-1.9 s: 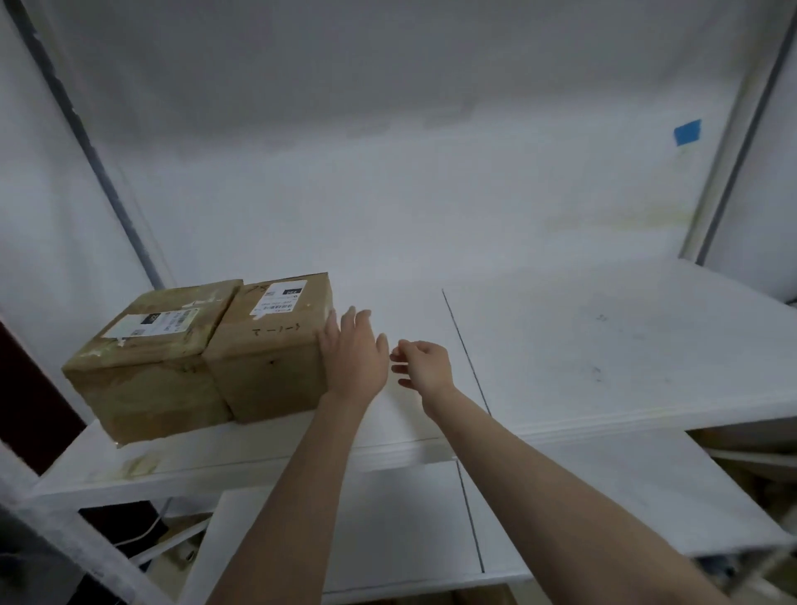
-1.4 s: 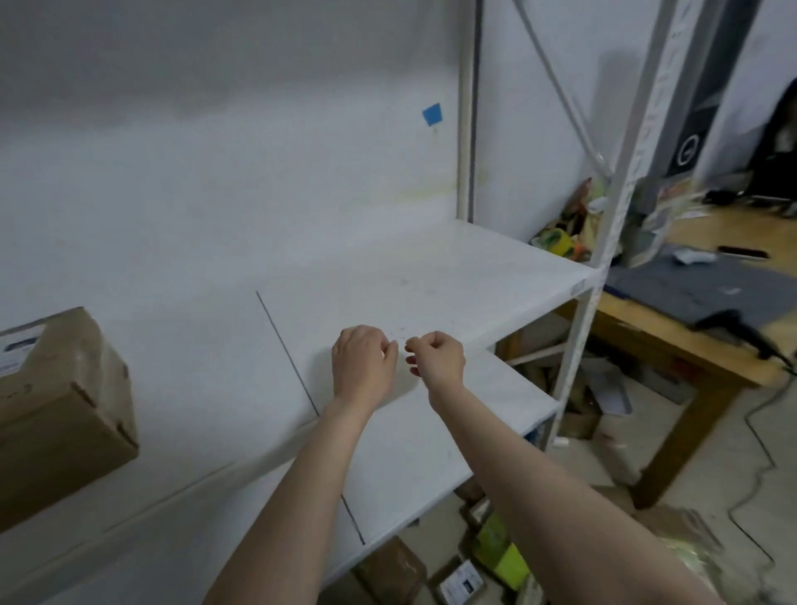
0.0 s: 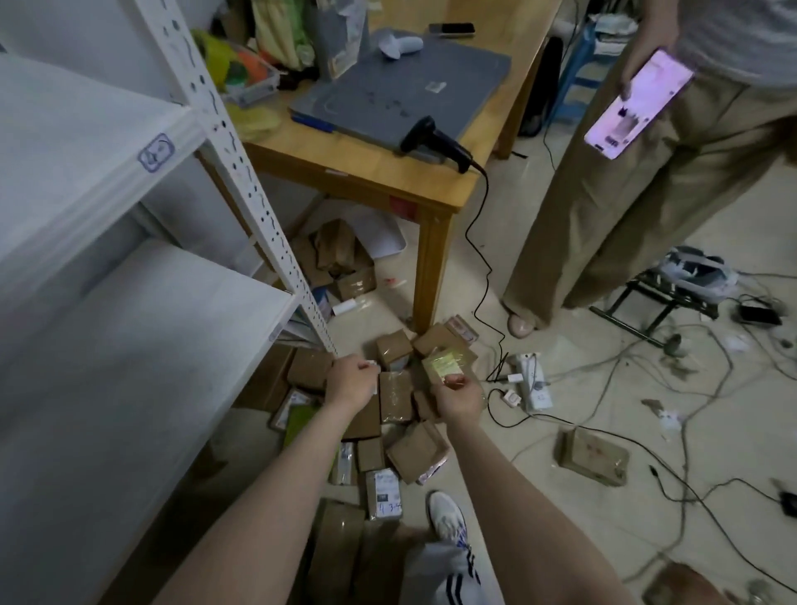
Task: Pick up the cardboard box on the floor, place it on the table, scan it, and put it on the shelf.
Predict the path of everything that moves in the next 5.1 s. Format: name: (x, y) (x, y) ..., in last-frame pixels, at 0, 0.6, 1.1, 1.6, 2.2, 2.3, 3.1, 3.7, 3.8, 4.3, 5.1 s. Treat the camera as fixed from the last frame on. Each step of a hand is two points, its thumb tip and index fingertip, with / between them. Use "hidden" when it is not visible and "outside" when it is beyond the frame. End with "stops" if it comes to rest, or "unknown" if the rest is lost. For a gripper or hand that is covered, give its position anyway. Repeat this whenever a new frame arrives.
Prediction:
tape-wrapped cardboard box with yellow-white label: (445, 367) (445, 367) (447, 376) (414, 363) (244, 426) (212, 422) (527, 155) (485, 90) (456, 90) (370, 112) (388, 78)
left hand: (374, 367)/(376, 380) (415, 365)/(416, 374) (403, 391)/(405, 398) (403, 377)/(389, 386) (262, 513)/(214, 457) (189, 548)/(186, 458) (479, 217)/(515, 209) (441, 103)/(460, 111) (411, 92)/(427, 110) (362, 127)/(362, 138) (393, 73)/(375, 124)
right hand: (434, 385)/(442, 382) (446, 394)/(479, 372) (438, 406)/(468, 371) (401, 403)/(450, 363) (218, 590)/(353, 432) (265, 527)/(358, 420) (658, 183)/(596, 196) (579, 103)/(550, 134) (541, 101)/(528, 131) (462, 85)/(430, 157) (446, 132)/(457, 134)

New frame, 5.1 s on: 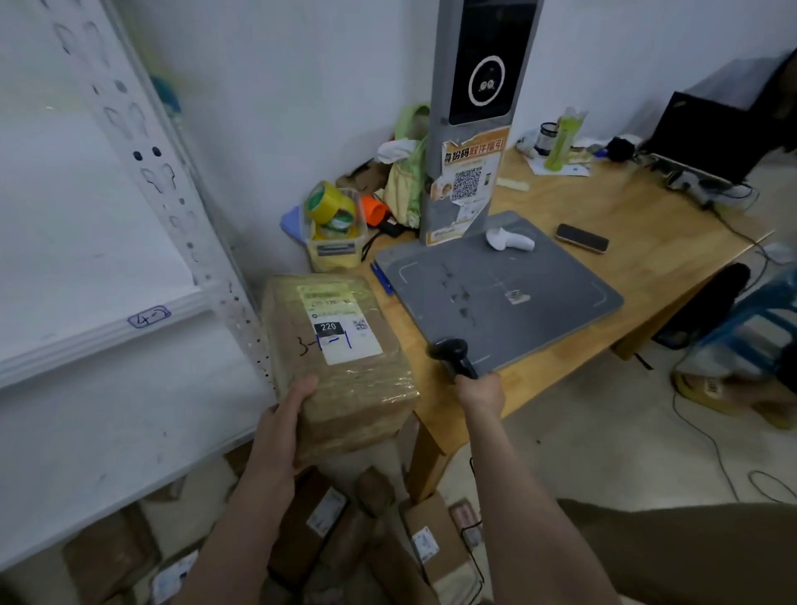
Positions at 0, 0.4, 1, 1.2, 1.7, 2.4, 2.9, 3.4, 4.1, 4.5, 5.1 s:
tape-wrapped cardboard box with yellow-white label: (339, 362) (330, 371) (324, 370) (312, 376) (295, 385) (287, 396) (288, 397) (290, 399) (277, 399) (320, 380) (338, 364)
black corded barcode scanner: (456, 359) (453, 361) (418, 374) (404, 381) (383, 391) (378, 406) (380, 412) (382, 415) (463, 388) (469, 357) (465, 349)
left hand: (326, 373)/(322, 384) (315, 384)/(300, 399) (318, 430)/(280, 409) (317, 439)/(267, 407) (297, 482)/(241, 408) (291, 498)/(227, 420) (298, 501)/(234, 421) (297, 502)/(234, 423) (279, 462)/(245, 443) (310, 433)/(293, 417) (326, 413)/(318, 396)
right hand: (459, 377)/(476, 380) (456, 394)/(460, 386) (406, 412)/(406, 399) (387, 418)/(387, 420) (353, 423)/(358, 440) (346, 436)/(356, 460) (350, 445)/(363, 467) (351, 448)/(358, 461) (451, 409)/(462, 402) (468, 378)/(470, 373) (470, 373)/(470, 366)

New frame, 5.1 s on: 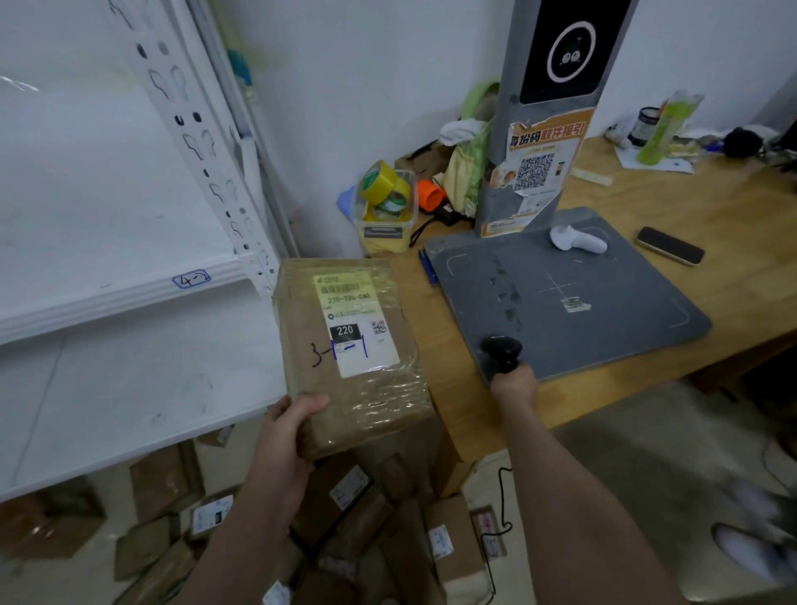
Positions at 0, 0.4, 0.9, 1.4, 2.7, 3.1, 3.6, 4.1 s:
tape-wrapped cardboard box with yellow-white label: (352, 352) (355, 351) (301, 372) (40, 507) outside outside outside outside
black corded barcode scanner: (503, 354) (503, 356) (508, 372) stops
left hand: (329, 401)/(331, 380) (334, 399)/(331, 380) (284, 420)/(283, 401) outside/(47, 540) unknown
right hand: (504, 381)/(506, 373) (502, 377)/(510, 373) (440, 363)/(466, 353) (197, 454)/(210, 449) outside outside outside outside

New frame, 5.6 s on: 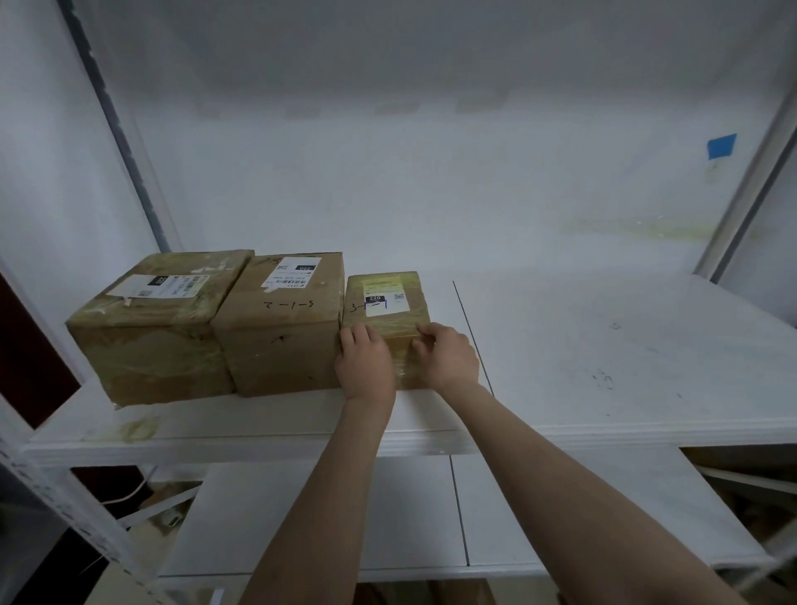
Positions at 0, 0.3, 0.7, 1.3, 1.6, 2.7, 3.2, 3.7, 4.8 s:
tape-wrapped cardboard box with yellow-white label: (387, 322) (389, 325) (404, 335) hidden hidden hidden hidden hidden hidden
left hand: (369, 363)/(372, 359) (428, 346)/(409, 323) (660, 452)/(640, 419) outside outside outside outside outside outside
right hand: (420, 341)/(418, 329) (445, 367)/(448, 343) (693, 485)/(703, 473) outside outside outside outside outside outside

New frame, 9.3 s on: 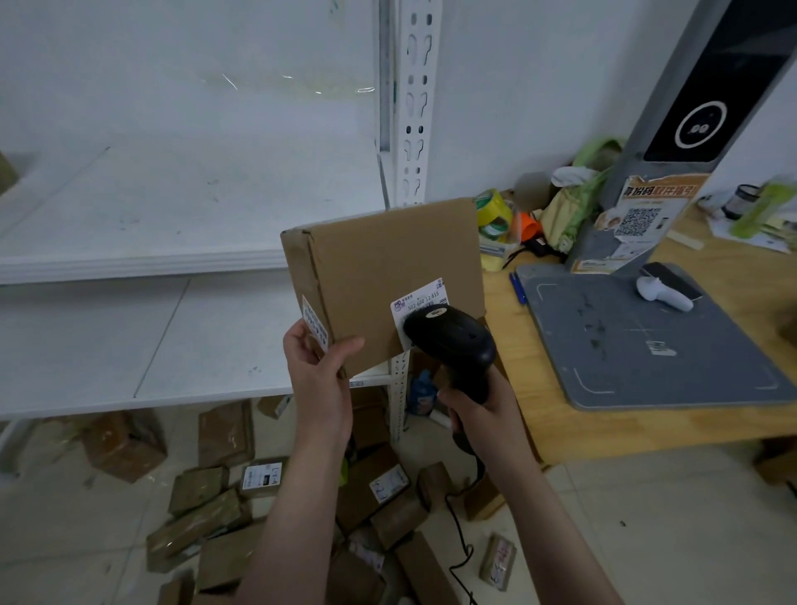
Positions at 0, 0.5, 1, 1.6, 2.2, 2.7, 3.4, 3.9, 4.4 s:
black corded barcode scanner: (458, 351) (463, 359) (470, 362) (596, 389) (604, 362) (604, 367) (606, 368) hidden hidden
flat brown cardboard box with white label: (386, 283) (390, 290) (387, 291) (438, 343) (467, 345) (468, 337) (407, 319) (98, 436) outside
left hand: (362, 338)/(326, 313) (365, 346)/(328, 317) (359, 345)/(323, 319) (408, 353)/(386, 358) (438, 344)/(413, 352) (441, 334)/(417, 346) (374, 327)/(364, 339) outside/(13, 494) outside
right hand: (441, 389)/(443, 372) (447, 399)/(449, 391) (445, 405)/(442, 387) (567, 407)/(582, 405) (589, 380)/(598, 380) (593, 385)/(598, 384) (507, 331)/(507, 331) (216, 408)/(224, 404) outside

